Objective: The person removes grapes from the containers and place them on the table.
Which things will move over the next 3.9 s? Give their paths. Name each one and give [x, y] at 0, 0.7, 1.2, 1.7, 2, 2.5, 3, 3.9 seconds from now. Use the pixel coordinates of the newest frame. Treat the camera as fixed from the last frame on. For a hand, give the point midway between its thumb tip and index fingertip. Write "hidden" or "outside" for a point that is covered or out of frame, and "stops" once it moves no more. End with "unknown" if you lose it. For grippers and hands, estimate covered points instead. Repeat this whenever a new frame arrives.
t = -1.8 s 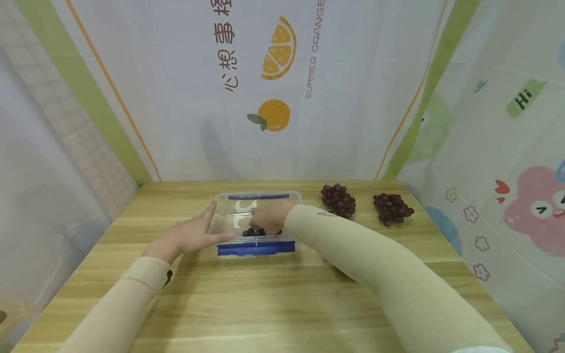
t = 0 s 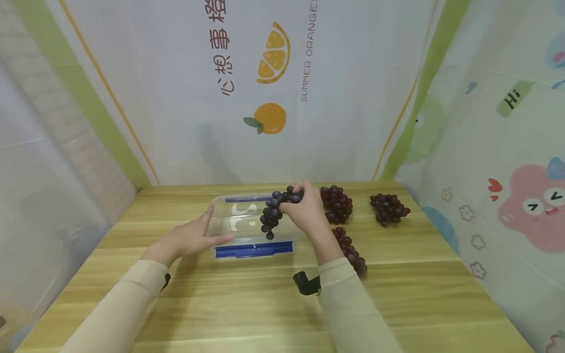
dark purple-black grape bunch: [277, 208] [332, 203] [382, 207] [421, 226] [423, 248] [393, 248] stops
right hand: [284, 201] [336, 199] [385, 202] [422, 222] [424, 240] [407, 240] [389, 242] [398, 237]

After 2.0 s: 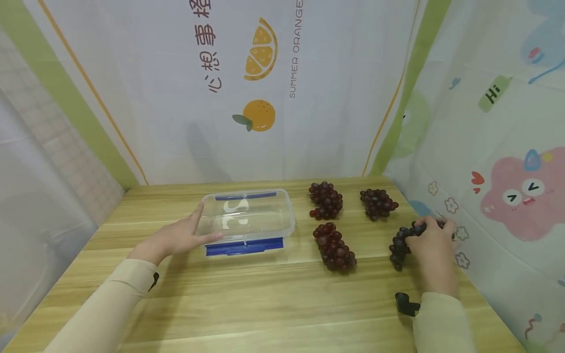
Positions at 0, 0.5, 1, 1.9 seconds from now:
dark purple-black grape bunch: [411, 240] [382, 241] stops
right hand: [411, 233] [395, 233] [377, 236] [387, 230]

